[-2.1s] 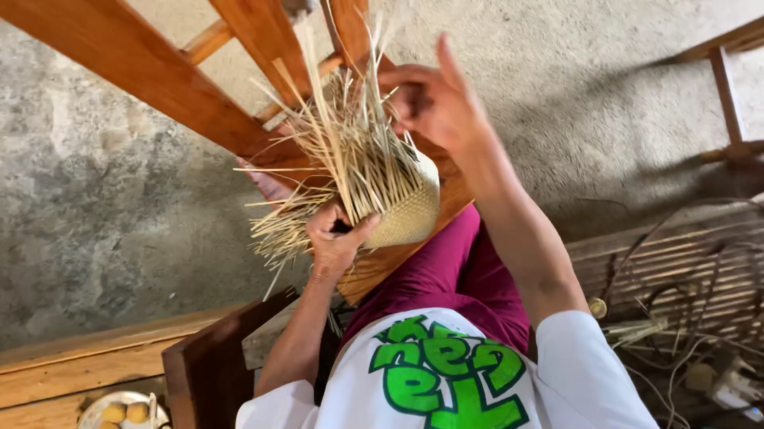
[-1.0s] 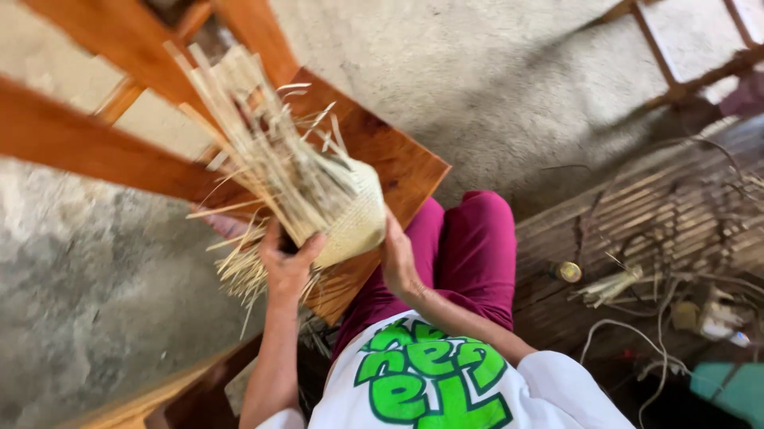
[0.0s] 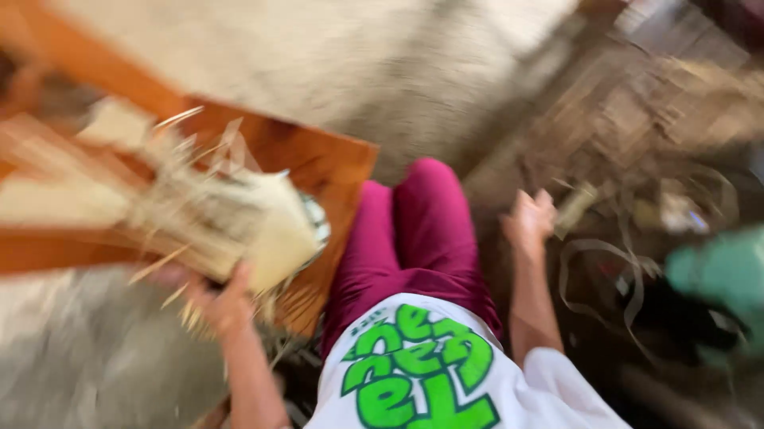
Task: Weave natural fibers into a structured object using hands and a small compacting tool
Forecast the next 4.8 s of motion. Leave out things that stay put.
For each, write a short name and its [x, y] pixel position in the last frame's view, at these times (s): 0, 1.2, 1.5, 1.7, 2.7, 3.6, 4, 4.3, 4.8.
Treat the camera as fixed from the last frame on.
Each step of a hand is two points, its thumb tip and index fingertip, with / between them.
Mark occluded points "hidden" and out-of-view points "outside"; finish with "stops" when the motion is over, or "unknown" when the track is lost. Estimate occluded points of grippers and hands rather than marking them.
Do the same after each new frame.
partly woven straw basket: [245, 226] [249, 247] [257, 239] [262, 241] [260, 240] [269, 231] [266, 232] [257, 242] [262, 242]
small gold-topped cylindrical compacting tool: hidden [306, 237] [317, 264] [278, 251] [331, 262] [345, 249] [348, 246] [349, 246] [343, 248]
left hand: [247, 260]/[194, 262] [259, 272]/[205, 253] [273, 266]/[229, 248] [281, 268]/[241, 254] [224, 260]/[220, 250] [225, 253]/[209, 246] [233, 254]/[215, 245] [270, 305]/[201, 265] [240, 197]/[227, 208]
right hand: [506, 223]/[516, 203] [287, 253]/[289, 223] [311, 282]/[303, 250] [268, 263]/[261, 242] [304, 230]/[308, 234] [309, 231]/[320, 227] [311, 231]/[322, 224] [315, 234]/[327, 225] [309, 236]/[321, 227]

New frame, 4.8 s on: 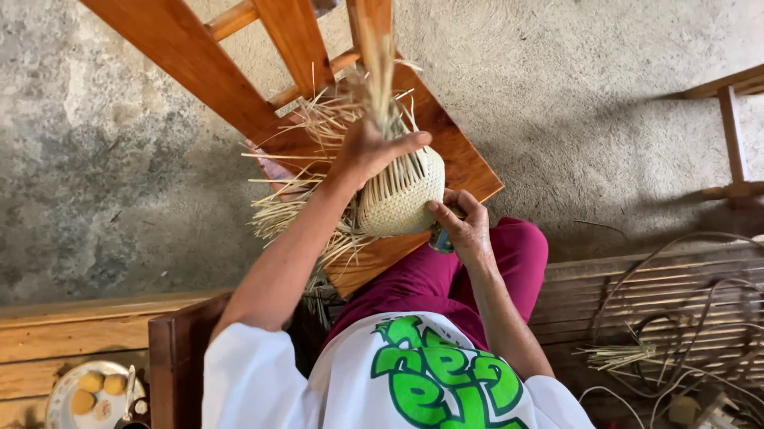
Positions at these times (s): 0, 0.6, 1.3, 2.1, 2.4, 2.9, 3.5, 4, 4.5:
small gold-topped cylindrical compacting tool: [443, 234] [455, 225] [434, 224] [433, 221] [426, 189] [422, 185] [437, 222] [443, 228] [444, 213]
left hand: [439, 136]/[404, 137] [388, 147]/[380, 139] [392, 153]/[386, 141] [390, 152]/[385, 143] [389, 151]/[386, 144] [393, 156]/[390, 145] [391, 154]/[386, 146] [395, 156]/[389, 148] [395, 154]/[385, 135]
right hand: [425, 204]/[435, 205] [466, 197]/[466, 198] [442, 225]/[429, 209] [443, 215]/[422, 209] [444, 177]/[424, 175] [437, 172]/[419, 168] [442, 226]/[428, 209] [452, 227]/[441, 214] [456, 203]/[434, 195]

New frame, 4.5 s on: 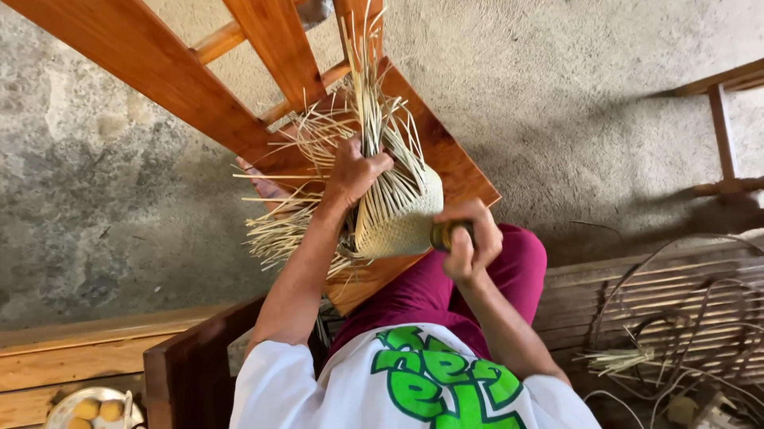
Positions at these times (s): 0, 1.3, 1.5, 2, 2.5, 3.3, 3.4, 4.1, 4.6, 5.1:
small gold-topped cylindrical compacting tool: [446, 236] [445, 208] [441, 182] [439, 193] [439, 200] [432, 207] [432, 205] [438, 251] [432, 265] [427, 266]
left hand: [393, 169]/[382, 148] [389, 163]/[380, 155] [388, 158]/[371, 148] [377, 157]/[372, 150] [389, 165]/[384, 156] [386, 165]/[379, 161] [377, 162]/[372, 156] [388, 174]/[384, 164] stops
right hand: [459, 226]/[436, 216] [461, 179]/[445, 192] [449, 141]/[435, 155] [444, 155]/[427, 169] [451, 175]/[426, 193] [447, 186]/[428, 192] [451, 178]/[423, 188] [446, 253]/[438, 237] [429, 279]/[424, 251] [423, 279]/[421, 254]

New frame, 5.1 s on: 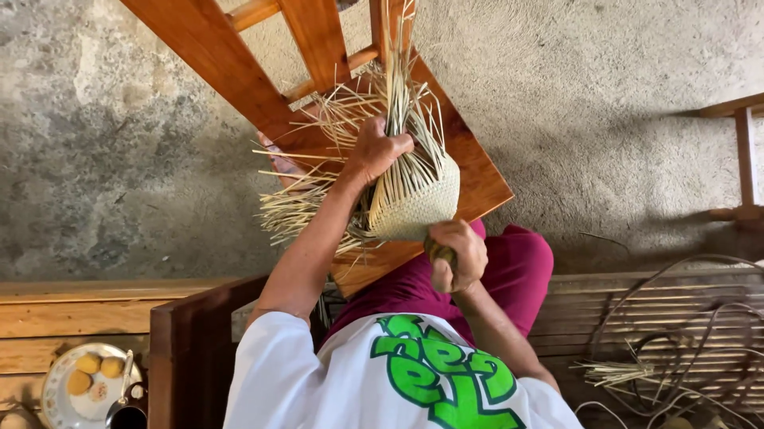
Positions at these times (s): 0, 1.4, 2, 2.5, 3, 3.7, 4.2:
small gold-topped cylindrical compacting tool: [439, 250] [450, 253] [441, 238] [442, 239] [446, 221] [455, 217] [465, 212]
right hand: [434, 262]/[434, 239] [452, 266]/[448, 240] [437, 251]/[431, 227] [436, 245]/[429, 221] [456, 221]/[437, 209] [475, 205]/[451, 197] [490, 197]/[462, 191]

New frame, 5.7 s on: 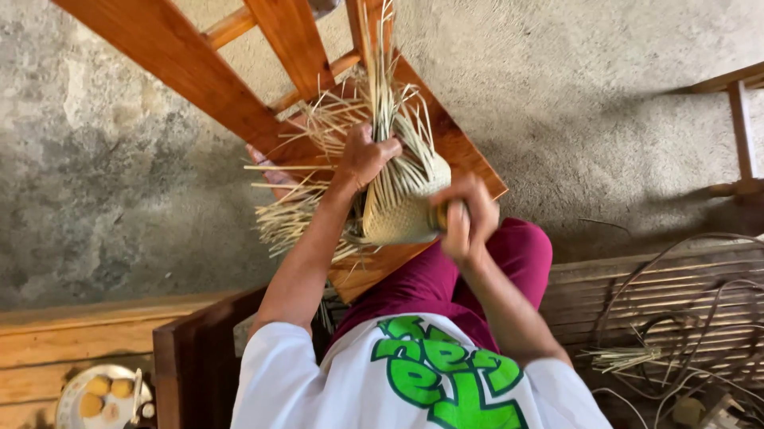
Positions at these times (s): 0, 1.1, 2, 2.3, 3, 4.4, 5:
partly woven straw basket: [401, 188] [392, 191] [399, 185] [401, 186] [405, 185] [390, 198] [388, 199]
small gold-topped cylindrical compacting tool: [442, 216] [429, 192] [444, 259] [440, 259] [450, 240] [403, 193] [402, 210]
left hand: [400, 152]/[391, 144] [397, 162]/[390, 151] [384, 183]/[376, 153] [392, 218]/[373, 146] [399, 153]/[386, 167] [395, 144]/[390, 146] [399, 144]/[395, 143]
right hand: [457, 198]/[434, 200] [439, 182]/[420, 174] [443, 221]/[443, 202] [437, 223]/[437, 203] [444, 202]/[438, 213] [420, 172]/[397, 167] [419, 193]/[398, 192]

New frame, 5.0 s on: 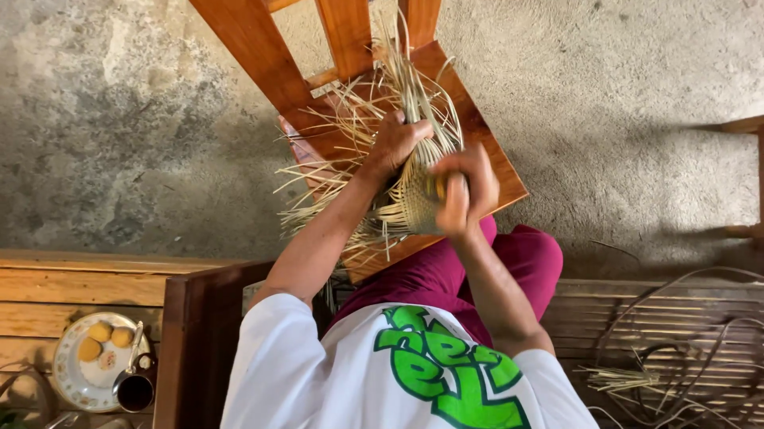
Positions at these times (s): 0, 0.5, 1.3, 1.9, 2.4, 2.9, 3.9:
partly woven straw basket: [414, 185] [415, 186] [433, 175] [431, 161] [431, 157] stops
small gold-topped cylindrical compacting tool: [437, 187] [440, 185] [431, 248] [426, 207] [420, 206] [423, 198] [428, 198]
right hand: [458, 171]/[435, 169] [460, 174]/[433, 167] [423, 255]/[421, 231] [423, 205]/[410, 187] [419, 208]/[408, 186] [427, 198]/[411, 178] [436, 187]/[416, 179]

